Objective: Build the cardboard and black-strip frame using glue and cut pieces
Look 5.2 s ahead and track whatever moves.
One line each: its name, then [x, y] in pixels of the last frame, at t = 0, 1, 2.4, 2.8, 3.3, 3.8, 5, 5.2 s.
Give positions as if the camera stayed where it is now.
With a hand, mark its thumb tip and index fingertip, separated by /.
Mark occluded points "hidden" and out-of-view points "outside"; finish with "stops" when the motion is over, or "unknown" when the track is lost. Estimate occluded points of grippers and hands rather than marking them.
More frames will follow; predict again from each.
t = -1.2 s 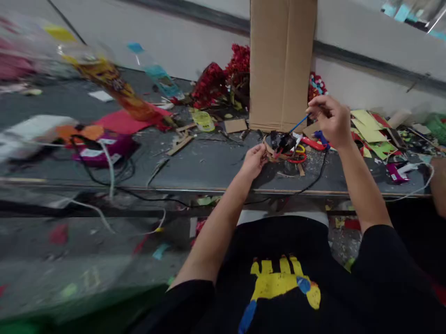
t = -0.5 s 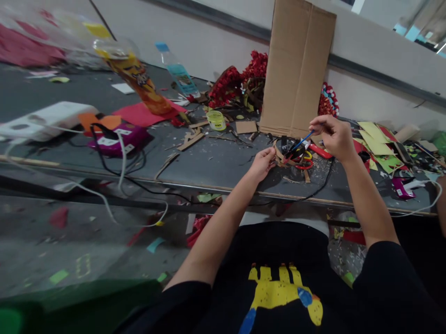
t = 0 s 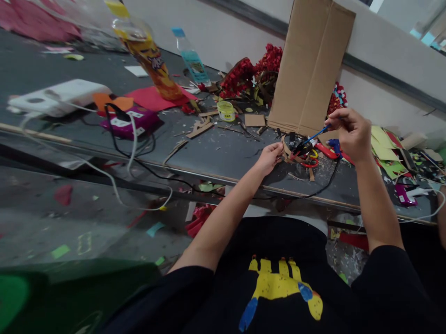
blue-handled paintbrush: [317, 135] [312, 134] [315, 137] [316, 141] [319, 140] [315, 143] [343, 159] [344, 161]
cardboard and black-strip frame: [295, 148] [295, 146] [294, 145] [294, 146] [296, 148] [294, 148] [274, 139] [275, 140]
left hand: [286, 143]/[283, 151] [287, 142]/[281, 150] [286, 142]/[282, 150] [287, 142]/[282, 151] [286, 143]/[282, 151] [288, 144]/[282, 152] [267, 137]/[270, 142] [273, 138]/[272, 144]
right hand: [330, 119]/[326, 118] [325, 119]/[318, 119] [333, 122]/[328, 123] [333, 128]/[327, 129] [337, 128]/[329, 133] [333, 136]/[325, 138] [354, 159]/[353, 160] [355, 159]/[353, 160]

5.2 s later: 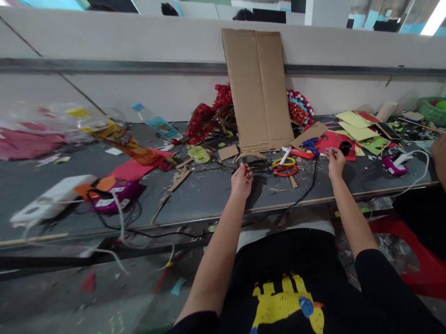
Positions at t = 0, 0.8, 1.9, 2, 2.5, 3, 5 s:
blue-handled paintbrush: [321, 154] [322, 152] [322, 153] [323, 152] hidden hidden [332, 145]
red utility knife: [301, 154] [301, 154] [301, 154] [301, 154] [295, 149] [289, 145] hidden
left hand: [244, 160]/[246, 166] [263, 168]/[263, 173] [282, 159]/[283, 165] [298, 154]/[295, 157] [310, 152]/[301, 153] [297, 151]/[293, 150] unknown

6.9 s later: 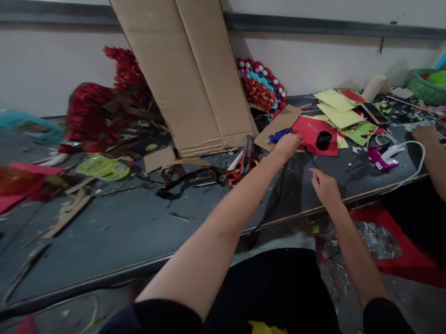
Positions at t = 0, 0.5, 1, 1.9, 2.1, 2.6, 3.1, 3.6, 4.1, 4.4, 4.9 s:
blue-handled paintbrush: [311, 160] [310, 161] [311, 160] [315, 161] [312, 161] [311, 162] [313, 162] [316, 157] [318, 157] [333, 166] [330, 168]
right hand: [315, 175]/[308, 170] [314, 176]/[308, 170] [314, 176]/[308, 170] [317, 175]/[311, 169] [316, 176]/[309, 170] [315, 176]/[308, 171] [317, 174]/[311, 169] [321, 172]/[315, 167] [324, 175]/[318, 169] [338, 187]/[334, 180] [337, 189]/[332, 182]

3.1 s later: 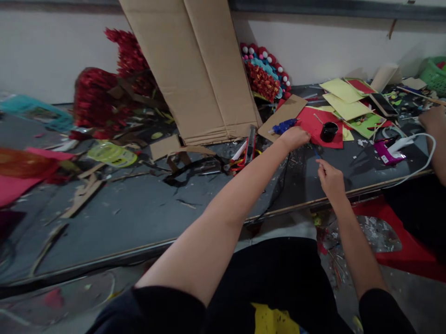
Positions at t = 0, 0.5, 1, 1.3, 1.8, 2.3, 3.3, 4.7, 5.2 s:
blue-handled paintbrush: [317, 154] [321, 149] [323, 149] [338, 158] [334, 160] [316, 149] [317, 153] [320, 153] [321, 154]
left hand: [304, 139]/[304, 140] [303, 138]/[304, 140] [300, 139]/[302, 140] [300, 138]/[303, 141] [300, 127]/[303, 128] [298, 129]/[300, 131] [300, 138]/[303, 140] [304, 136]/[305, 138] [305, 137]/[306, 140]
right hand: [321, 167]/[315, 161] [325, 164]/[319, 159] [328, 168]/[323, 161] [341, 179]/[338, 173] [340, 181]/[336, 174] [324, 165]/[318, 160] stops

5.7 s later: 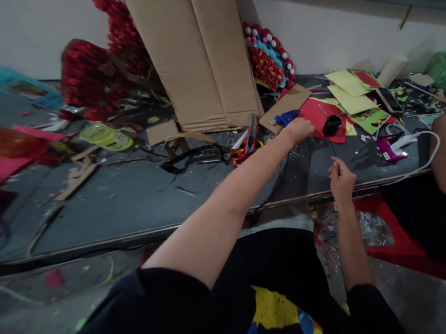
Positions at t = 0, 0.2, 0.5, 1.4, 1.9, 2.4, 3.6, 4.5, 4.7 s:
blue-handled paintbrush: [331, 149] [341, 152] [353, 156] [351, 164] [341, 165] [288, 143] [262, 157] [239, 152] [243, 151]
cardboard and black-strip frame: [192, 151] [192, 151] [192, 151] [192, 151] [192, 151] [192, 151] [196, 137] stops
left hand: [308, 129]/[308, 133] [309, 129]/[309, 133] [308, 129]/[308, 134] [304, 127]/[303, 127] [301, 140]/[297, 145] [190, 156]/[196, 156] [189, 160]/[193, 168] [187, 162]/[191, 166] [187, 162]/[191, 164]
right hand: [336, 164]/[330, 159] [346, 170]/[341, 164] [359, 176]/[354, 170] [364, 193]/[361, 183] [350, 189]/[348, 180] [287, 172]/[287, 165] [273, 166]/[275, 165] [258, 158]/[257, 151] [263, 157]/[261, 152]

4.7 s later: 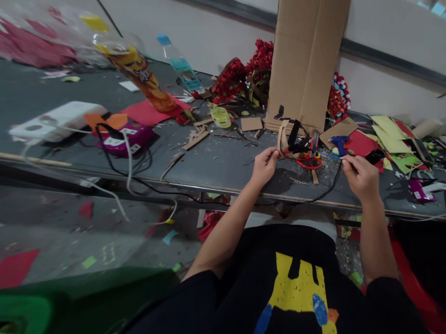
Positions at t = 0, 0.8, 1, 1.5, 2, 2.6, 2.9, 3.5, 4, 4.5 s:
blue-handled paintbrush: [328, 156] [327, 158] [322, 159] [327, 159] [324, 160] [323, 160] [317, 157] [323, 156] stops
right hand: [344, 164]/[338, 160] [345, 165]/[339, 161] [340, 167]/[335, 163] [345, 165]/[340, 162] [341, 166]/[337, 162] [340, 165]/[337, 162] [334, 164]/[331, 162] [339, 161]/[335, 159] [338, 162]/[334, 159] [340, 165]/[335, 162]

